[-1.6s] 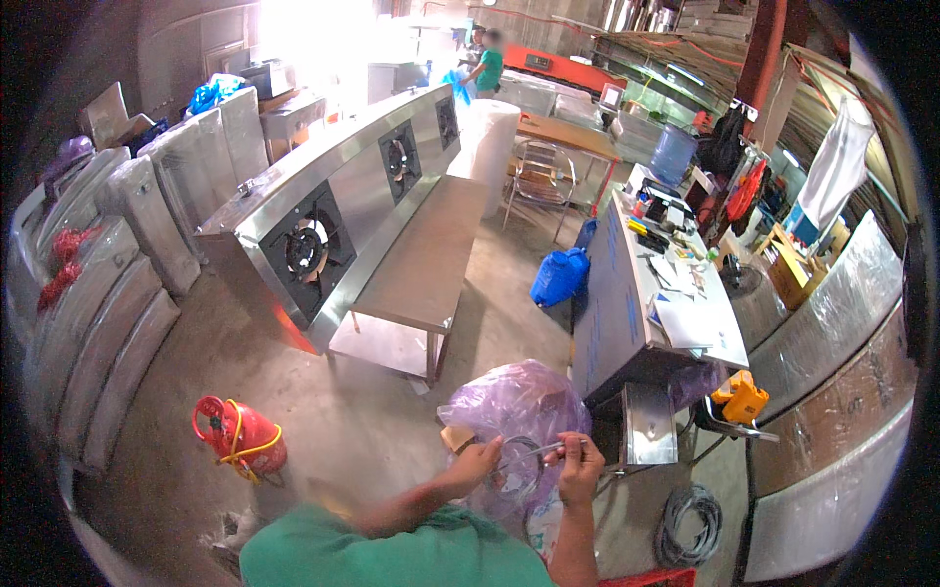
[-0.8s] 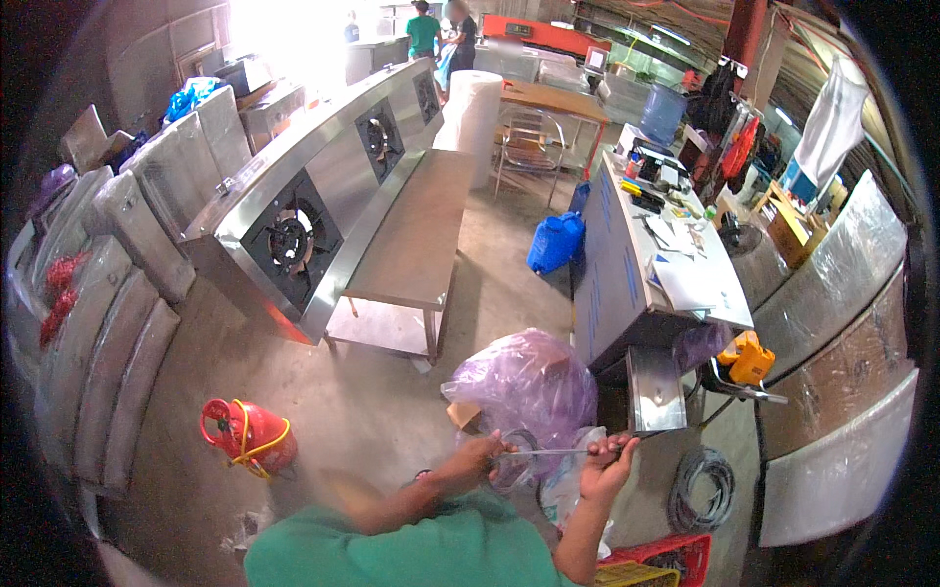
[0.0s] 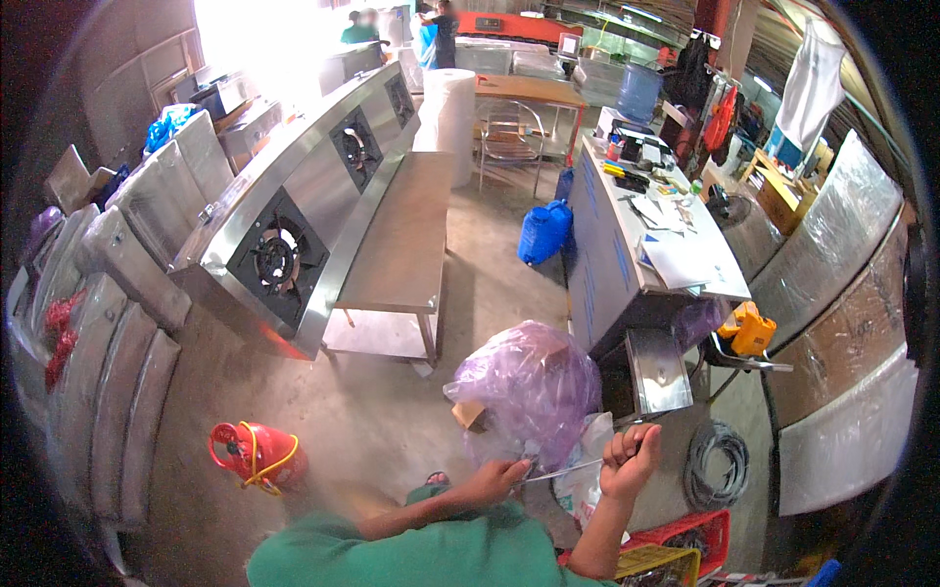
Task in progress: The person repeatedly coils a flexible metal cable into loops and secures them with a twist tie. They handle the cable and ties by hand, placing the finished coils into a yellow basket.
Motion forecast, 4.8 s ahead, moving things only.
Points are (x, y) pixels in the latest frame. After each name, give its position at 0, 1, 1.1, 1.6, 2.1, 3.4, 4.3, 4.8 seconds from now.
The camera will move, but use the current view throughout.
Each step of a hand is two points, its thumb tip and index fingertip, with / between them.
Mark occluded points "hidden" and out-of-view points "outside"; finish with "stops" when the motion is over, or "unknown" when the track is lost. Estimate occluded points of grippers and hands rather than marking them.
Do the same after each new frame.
small metal cable coil: (507, 477) (508, 486) (510, 485) (559, 458) (540, 448) (534, 452) (514, 480) (516, 464)
left hand: (528, 464)/(520, 483) (526, 480)/(501, 494) (528, 474)/(501, 492) (539, 418)/(526, 441) (520, 402)/(505, 426) (513, 412)/(499, 446) (500, 453)/(500, 445) (519, 503)/(531, 484)
right hand: (664, 429)/(639, 441) (592, 444)/(597, 458) (592, 442)/(599, 444) (584, 420)/(573, 429) (571, 438)/(549, 450) (574, 453)/(573, 450) (552, 477)/(546, 484) (547, 477)/(541, 481)

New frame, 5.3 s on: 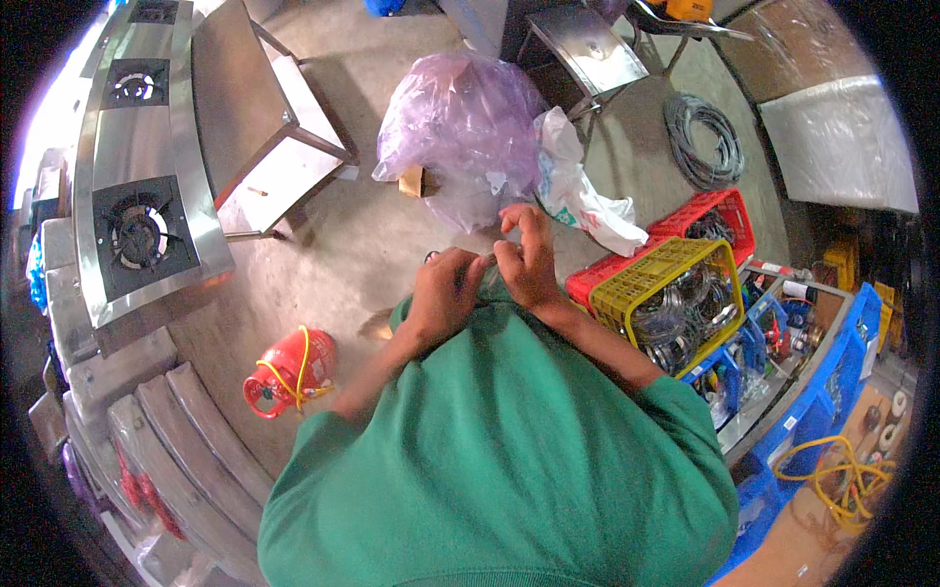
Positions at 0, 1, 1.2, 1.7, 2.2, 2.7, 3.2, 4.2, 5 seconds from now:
small metal cable coil: (485, 279) (496, 297) (492, 291) (493, 283) (506, 283) (503, 276) (498, 281) (496, 252) hidden
left hand: (484, 262)/(478, 262) (481, 253)/(482, 252) (483, 263)/(482, 253) (480, 268)/(482, 261) (496, 256)/(497, 255) (490, 241)/(489, 244) (486, 245)/(487, 249) (424, 209)/(471, 218) (504, 240)/(510, 249)
right hand: (501, 236)/(506, 231) (492, 236)/(497, 236) (496, 233)/(503, 232) (499, 241)/(502, 238) (512, 256)/(517, 253) (513, 252)/(528, 246) (509, 247)/(510, 232) (527, 247)/(530, 217) (686, 199)/(682, 201)

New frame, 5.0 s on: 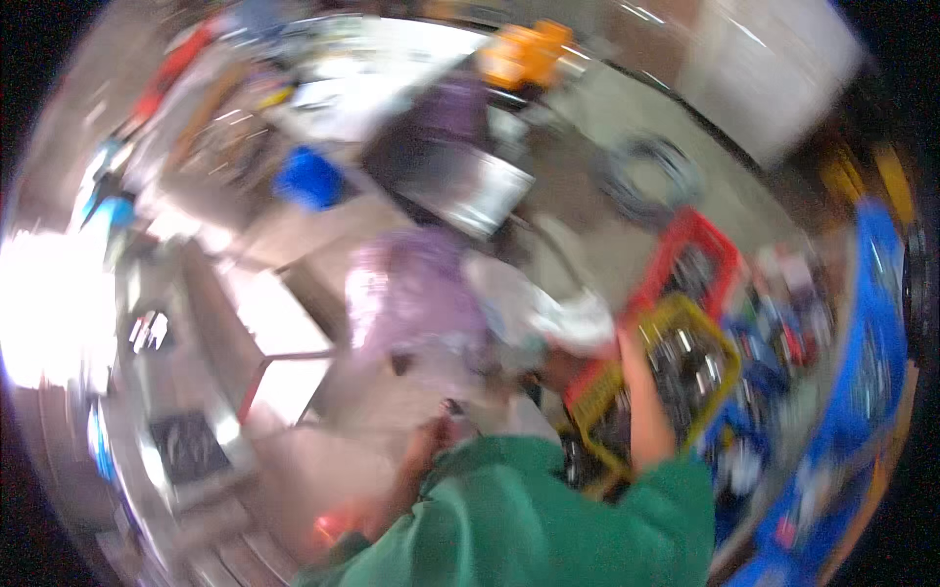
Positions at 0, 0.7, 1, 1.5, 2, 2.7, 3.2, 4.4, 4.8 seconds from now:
white plastic bag: (536, 308) (536, 308) (536, 308) (536, 308) (536, 308) (513, 329) (475, 375) hidden hidden
left hand: (425, 414)/(436, 417) (443, 392)/(452, 399) (442, 399)/(454, 406) (454, 427)/(449, 427) (466, 455)/(443, 442) (453, 453)/(429, 441) (443, 416)/(446, 414) (505, 269)/(501, 273) (591, 186)/(582, 187)
right hand: (603, 285)/(607, 285) (646, 352)/(648, 352) (639, 350)/(643, 347) (578, 384)/(582, 380) (534, 397)/(536, 401) (494, 375)/(497, 377) (442, 444)/(445, 439) (642, 255)/(636, 259) (650, 242)/(644, 246)

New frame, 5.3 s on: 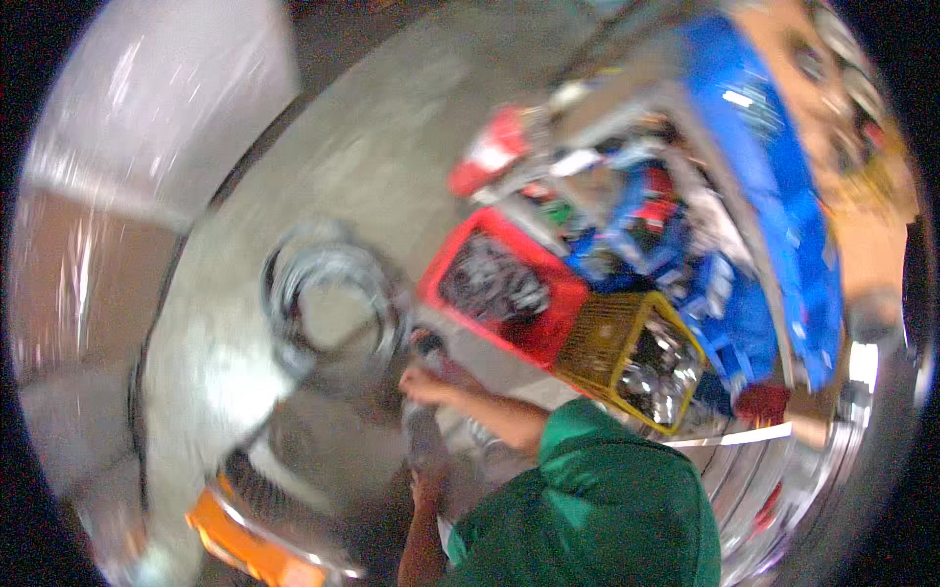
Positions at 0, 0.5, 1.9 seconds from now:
large steel cable coil: (335, 308) (338, 309) (805, 437)
left hand: (445, 468)/(411, 465) (454, 464)/(410, 469) (384, 455)/(382, 452)
right hand: (401, 385)/(403, 387) (381, 328)/(402, 317) (797, 435)/(814, 406)

